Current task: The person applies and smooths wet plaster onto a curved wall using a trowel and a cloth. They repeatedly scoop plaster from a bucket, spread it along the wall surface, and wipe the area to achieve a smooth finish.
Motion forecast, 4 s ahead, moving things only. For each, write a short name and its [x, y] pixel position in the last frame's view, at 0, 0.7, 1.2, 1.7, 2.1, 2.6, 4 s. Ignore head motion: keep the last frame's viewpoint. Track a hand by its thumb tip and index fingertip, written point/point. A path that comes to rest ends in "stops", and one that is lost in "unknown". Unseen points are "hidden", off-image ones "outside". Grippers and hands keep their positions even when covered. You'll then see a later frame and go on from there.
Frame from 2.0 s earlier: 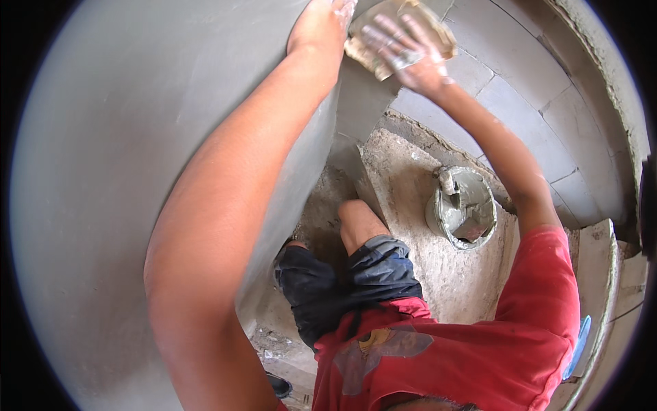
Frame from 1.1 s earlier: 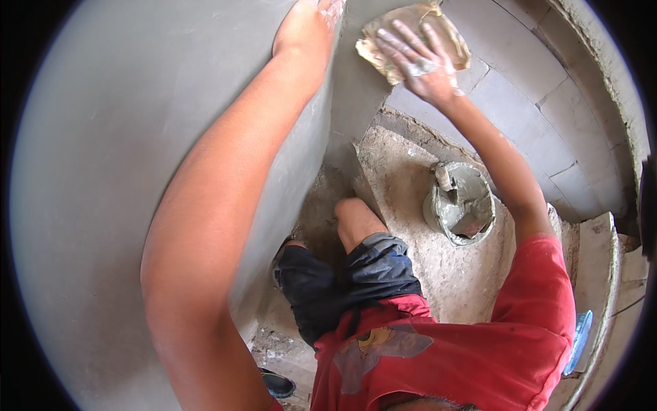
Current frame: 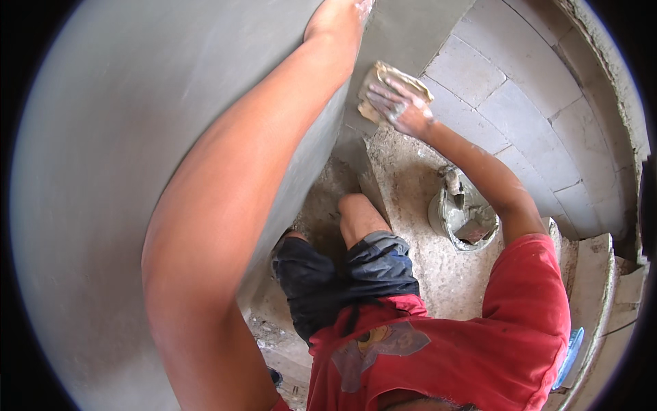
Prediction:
folded brown paper pad: [394, 92] [420, 75] [417, 63] [408, 73] [412, 88] [419, 77] [421, 24]
right hand: [386, 107]/[371, 92] [405, 95]/[391, 80] [402, 86]/[389, 68] [397, 98]/[383, 82] [404, 104]/[388, 89] [405, 98]/[390, 84] [415, 46]/[402, 25]

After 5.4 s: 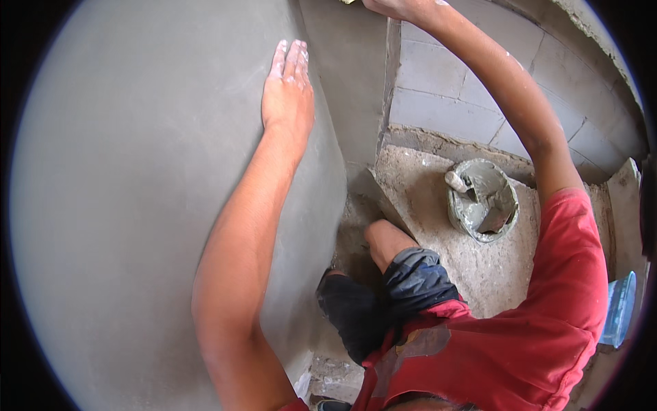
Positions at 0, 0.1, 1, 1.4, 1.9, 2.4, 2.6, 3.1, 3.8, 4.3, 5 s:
folded brown paper pad: [351, 2] [336, 18] [395, 63] [394, 81] [392, 74] [393, 96] [372, 121] [370, 126] [389, 140] [380, 137] [385, 143]
right hand: outside [368, 26]/[344, 11] [394, 90]/[376, 77] [394, 102]/[372, 93] [395, 97]/[377, 90] [398, 121]/[381, 113] [377, 138]/[360, 130] [375, 138]/[356, 134] [390, 157]/[375, 152] [379, 153]/[363, 147] [385, 149]/[370, 148]

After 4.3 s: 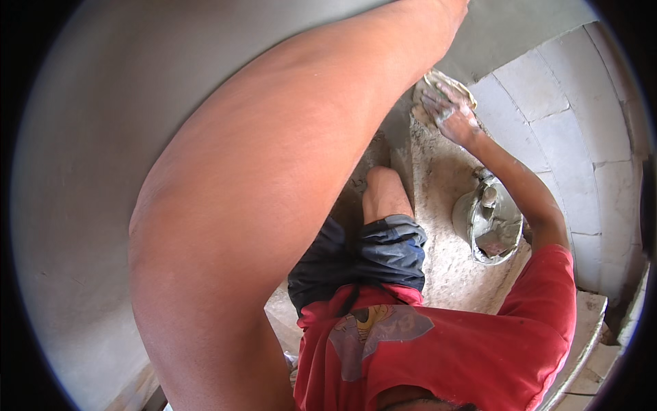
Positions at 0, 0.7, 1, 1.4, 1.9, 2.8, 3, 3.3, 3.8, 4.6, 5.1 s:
folded brown paper pad: [442, 96] [441, 103] [458, 76] [504, 198] [444, 170] [433, 99] [444, 91] [437, 101] [446, 93] [440, 143] [427, 167]
right hand: [431, 108]/[419, 91] [438, 108]/[423, 97] [441, 89]/[427, 71] [482, 191]/[483, 174] [426, 186]/[434, 166] [428, 111]/[412, 91] [432, 107]/[414, 86] [427, 117]/[417, 93] [436, 109]/[421, 88] [425, 152]/[422, 130] [445, 169]/[464, 162]

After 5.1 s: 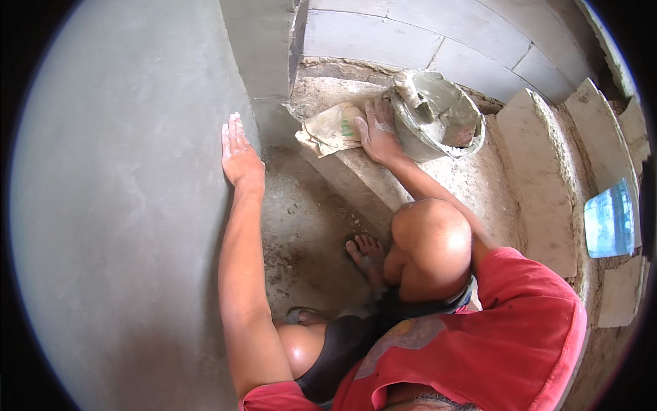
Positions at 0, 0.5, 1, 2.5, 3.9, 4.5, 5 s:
folded brown paper pad: [331, 129] [331, 129] [326, 130] [286, 35] [271, 42] [286, 23] [276, 59]
plaster bucket: [436, 116] [481, 135] [479, 144] stops
right hand: [355, 120]/[367, 100] [419, 152]/[434, 134] [335, 149]/[335, 118] [303, 52]/[267, 50] [286, 67]/[263, 64] [285, 42]/[261, 38] [280, 88]/[276, 76]

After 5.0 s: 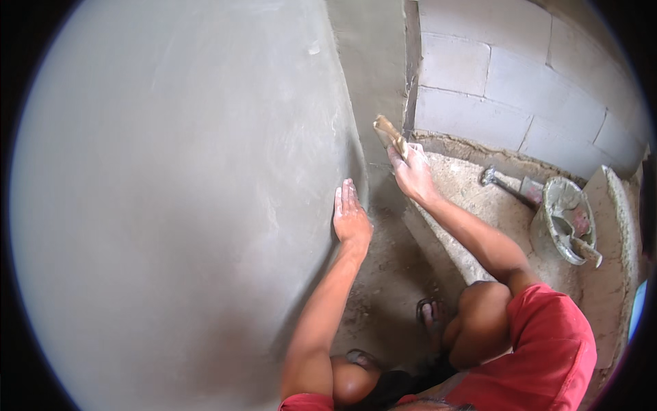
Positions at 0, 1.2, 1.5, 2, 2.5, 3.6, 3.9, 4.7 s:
folded brown paper pad: [391, 137] [338, 114] [357, 149] [362, 151] [364, 174] [470, 228] stops
left hand: [361, 213]/[350, 186] [300, 85]/[304, 41] [300, 84]/[303, 41] [303, 85]/[307, 42] [301, 85]/[306, 40] [398, 221]/[388, 190] [417, 213]/[409, 183] [467, 205]/[457, 176]
right hand: [392, 161]/[390, 149] [324, 144]/[333, 116] [343, 171]/[351, 152] [342, 163]/[352, 144] [356, 176]/[359, 185] [582, 215]/[582, 212] [579, 215]/[581, 213] [584, 220]/[589, 217]

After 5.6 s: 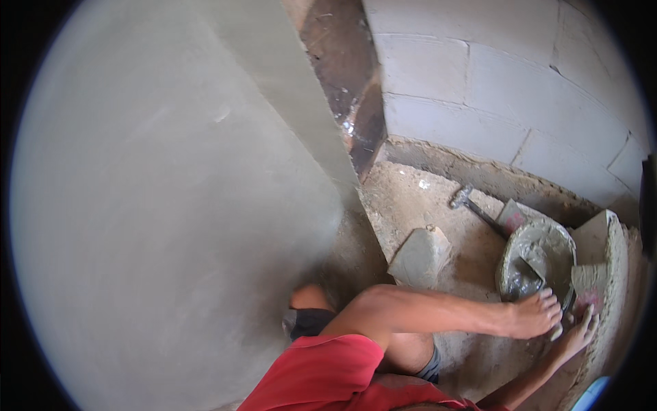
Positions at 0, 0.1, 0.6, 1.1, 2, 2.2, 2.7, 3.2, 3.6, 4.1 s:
wooden-handled trowel: [542, 293] [557, 280] [543, 240] [550, 250] [550, 249] [547, 240] [553, 257] [544, 234] [550, 247] [544, 231]
red plastic scraper: [588, 288] [586, 282] [577, 270] [553, 256] [562, 257] [546, 266] [580, 242] [580, 277] [595, 277] [547, 264]
left hand: [545, 323]/[555, 309] [549, 296]/[554, 283] [529, 245]/[530, 215] [532, 262]/[536, 222] [526, 259]/[527, 215] [523, 243]/[523, 202] [531, 263]/[531, 221] [522, 233]/[518, 194] [524, 243]/[524, 204] [520, 226]/[512, 191]
right hand: [590, 310]/[592, 308] [585, 306]/[588, 301] [561, 293]/[574, 280] [531, 288]/[542, 272] [548, 278]/[544, 271] [542, 290]/[538, 284] [555, 279]/[571, 261] [579, 296]/[576, 281] [596, 299]/[592, 289] [531, 295]/[545, 278]

